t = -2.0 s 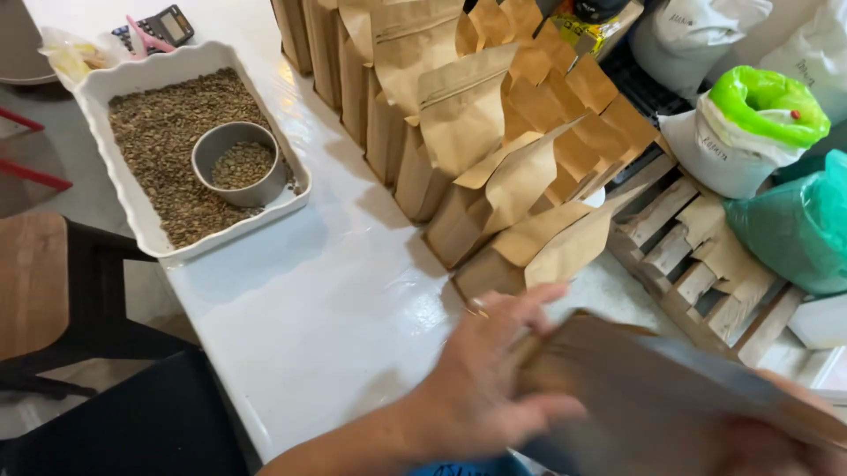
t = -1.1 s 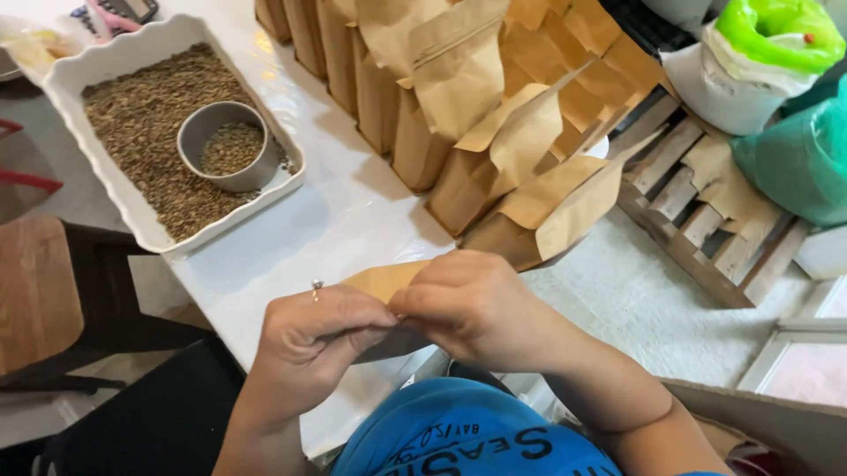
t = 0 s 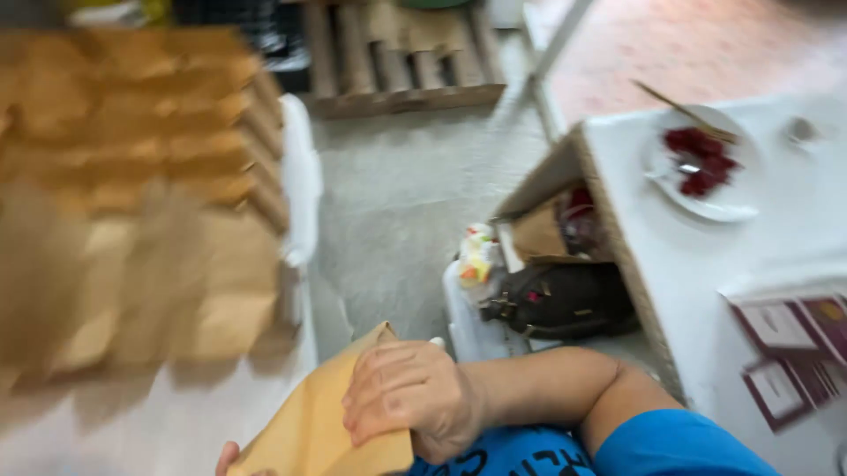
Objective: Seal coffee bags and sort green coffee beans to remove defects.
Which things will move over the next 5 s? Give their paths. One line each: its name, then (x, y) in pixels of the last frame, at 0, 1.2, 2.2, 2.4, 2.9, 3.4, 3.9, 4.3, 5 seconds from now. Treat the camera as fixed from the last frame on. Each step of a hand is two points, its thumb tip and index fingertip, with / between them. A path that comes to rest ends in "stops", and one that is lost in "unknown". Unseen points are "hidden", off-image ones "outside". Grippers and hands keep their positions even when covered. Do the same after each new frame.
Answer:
brown kraft coffee bag: (318, 426) outside outside outside outside outside outside outside outside
right hand: (395, 442)/(352, 438) outside outside outside outside outside outside outside unknown

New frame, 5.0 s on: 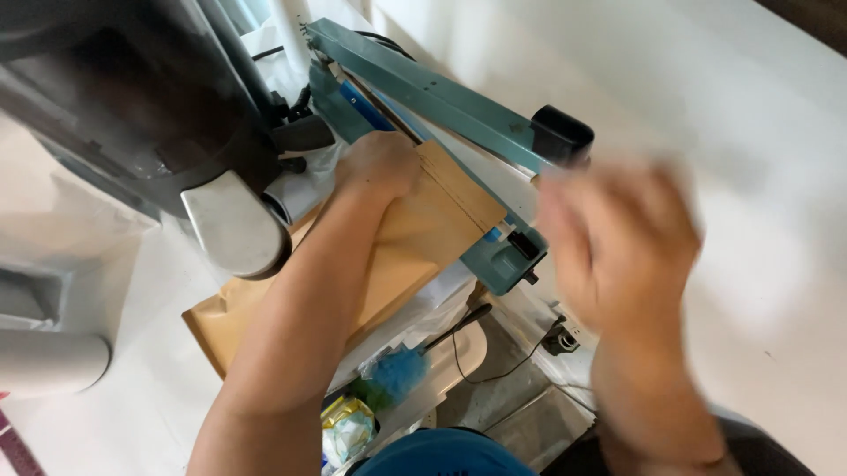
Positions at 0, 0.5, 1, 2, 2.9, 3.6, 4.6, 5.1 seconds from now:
teal heat sealer with lever: (437, 106) (428, 126) (426, 127) (423, 136) (423, 137) (419, 137) (409, 137) (420, 140)
left hand: (394, 171)/(404, 179) (403, 177)/(401, 167) (396, 167)/(396, 170) (398, 165)/(396, 175) (395, 160)/(396, 173) (401, 167)/(397, 176) (400, 169)/(396, 173) (402, 186)/(397, 178)
right hand: (545, 192)/(540, 196) (479, 171)/(510, 199) (474, 182)/(506, 207) (478, 190)/(506, 215) (478, 192)/(509, 215) (479, 193)/(510, 212) (479, 194)/(508, 213) (518, 161)/(513, 172)

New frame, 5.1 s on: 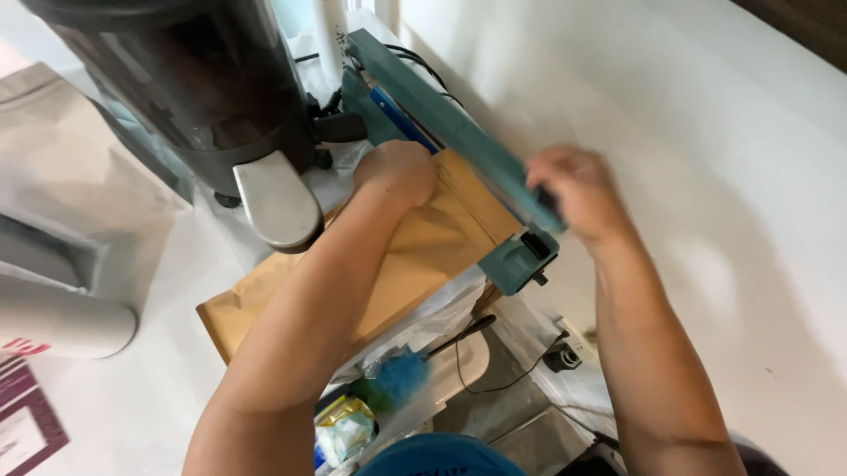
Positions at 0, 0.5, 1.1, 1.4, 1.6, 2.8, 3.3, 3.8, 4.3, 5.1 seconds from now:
brown kraft coffee bag: (394, 267) (390, 332) outside outside outside outside (180, 408) (357, 387) (484, 343) (410, 273)
teal heat sealer with lever: (453, 132) (474, 111) stops
left hand: (421, 187)/(416, 180) (408, 224)/(411, 228) outside outside outside outside outside/(28, 395) (209, 336)/(219, 351) (500, 250)/(505, 257) (409, 190)/(412, 190)
right hand: (534, 165)/(529, 175) (503, 275)/(503, 287) outside/(52, 327) outside outside/(34, 401) (147, 333)/(158, 333) (278, 320)/(284, 305) (463, 347)/(466, 353) (568, 354)/(558, 367) (496, 238)/(486, 248)

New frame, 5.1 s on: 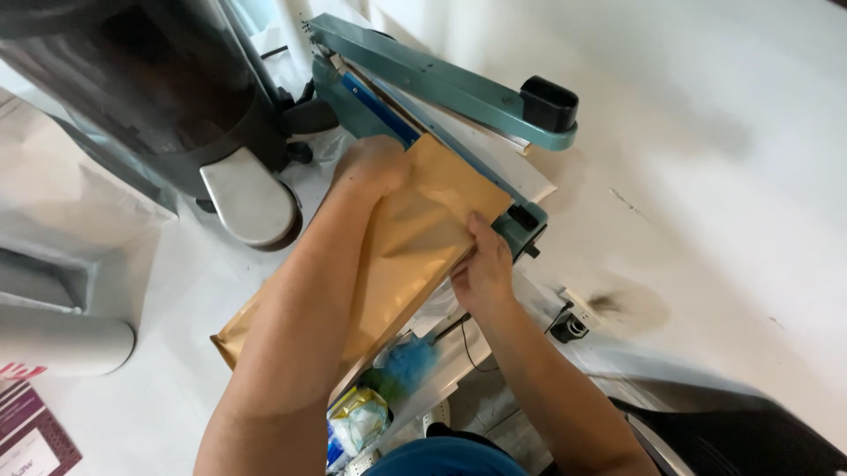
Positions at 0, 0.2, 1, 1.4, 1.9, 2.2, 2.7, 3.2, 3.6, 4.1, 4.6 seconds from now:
teal heat sealer with lever: (437, 85) (437, 85) (437, 85) (428, 101) (426, 118) (427, 116) (428, 114) (429, 115) (426, 122) stops
left hand: (381, 174)/(385, 174) (381, 166)/(388, 170) (410, 150)/(407, 149) (405, 160)/(405, 170) (409, 174)/(404, 165) (405, 170)/(401, 165) (404, 165)/(403, 165) (400, 166)/(401, 162) (405, 162)/(404, 159) (412, 165)/(406, 166) (411, 171)/(403, 167)
right hand: (471, 214)/(463, 225) (470, 209)/(463, 220) (504, 246)/(503, 238) (475, 116)/(512, 155) (470, 159)/(508, 182) (470, 156)/(509, 178) (475, 151)/(522, 174) (473, 158)/(515, 172) (474, 170)/(510, 189) stops

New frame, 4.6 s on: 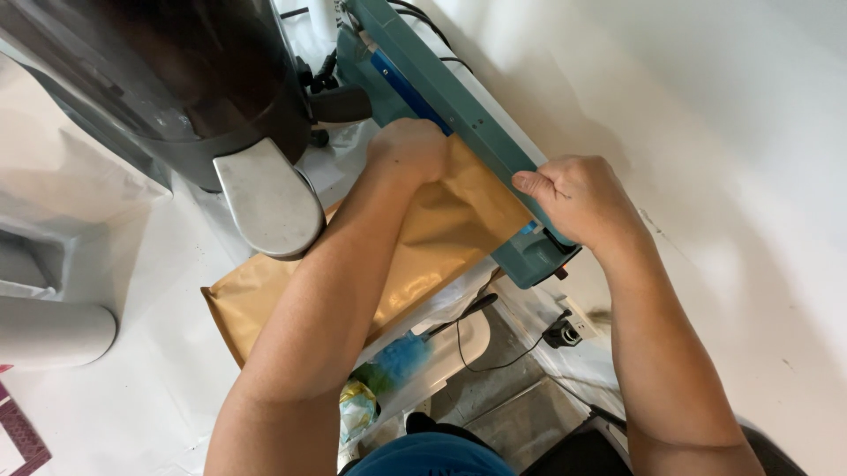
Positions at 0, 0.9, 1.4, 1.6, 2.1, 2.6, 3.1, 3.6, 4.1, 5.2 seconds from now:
brown kraft coffee bag: (406, 249) (412, 245) (411, 246) (410, 244) (416, 238) (415, 236) (405, 239) (410, 299) (319, 461) outside
teal heat sealer with lever: (457, 119) (458, 117) (455, 118) (455, 115) (458, 115) (458, 115) (472, 109) (469, 91) stops
left hand: (433, 163)/(424, 158) (436, 163)/(425, 159) (434, 160)/(423, 155) (437, 162)/(426, 158) (434, 154)/(425, 153) (424, 144)/(432, 151) (429, 160)/(422, 157) (442, 188)/(435, 196) (225, 368)/(145, 421) outside
right hand: (512, 177)/(548, 199) (515, 172)/(548, 203) (515, 172)/(547, 201) (514, 171)/(547, 203) (511, 170)/(546, 198) (512, 171)/(546, 202) (596, 145)/(590, 138) (559, 293)/(567, 247) (478, 402)/(471, 338) outside

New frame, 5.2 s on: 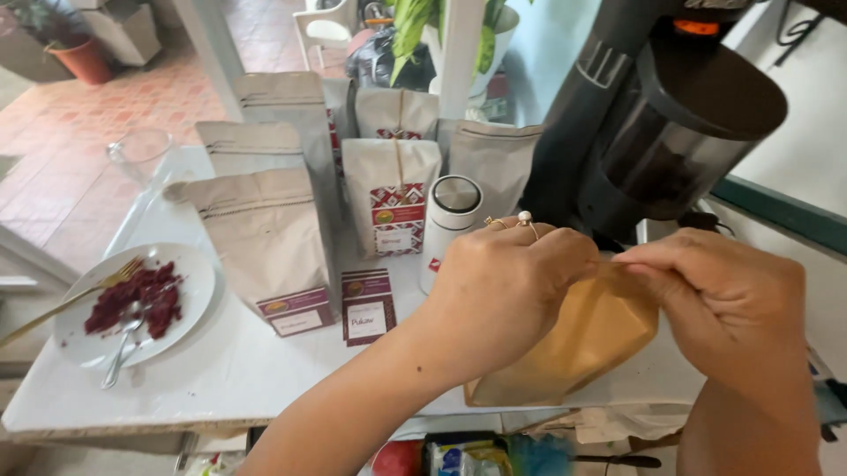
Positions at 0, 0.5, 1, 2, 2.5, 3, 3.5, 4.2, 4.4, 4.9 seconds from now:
brown kraft coffee bag: (576, 337) (616, 357) (633, 356) (576, 324) (598, 340) (546, 391) outside outside outside hidden
left hand: (577, 257)/(584, 261) (635, 268)/(606, 283) (619, 290)/(633, 269) (521, 265)/(521, 270) (538, 304)/(543, 301) (449, 450)/(451, 400) outside outside outside unknown
right hand: (632, 258)/(620, 262) (642, 272)/(628, 269) (676, 269)/(653, 274) (610, 256)/(606, 255) (628, 290)/(625, 282) (643, 411)/(632, 389) outside unknown

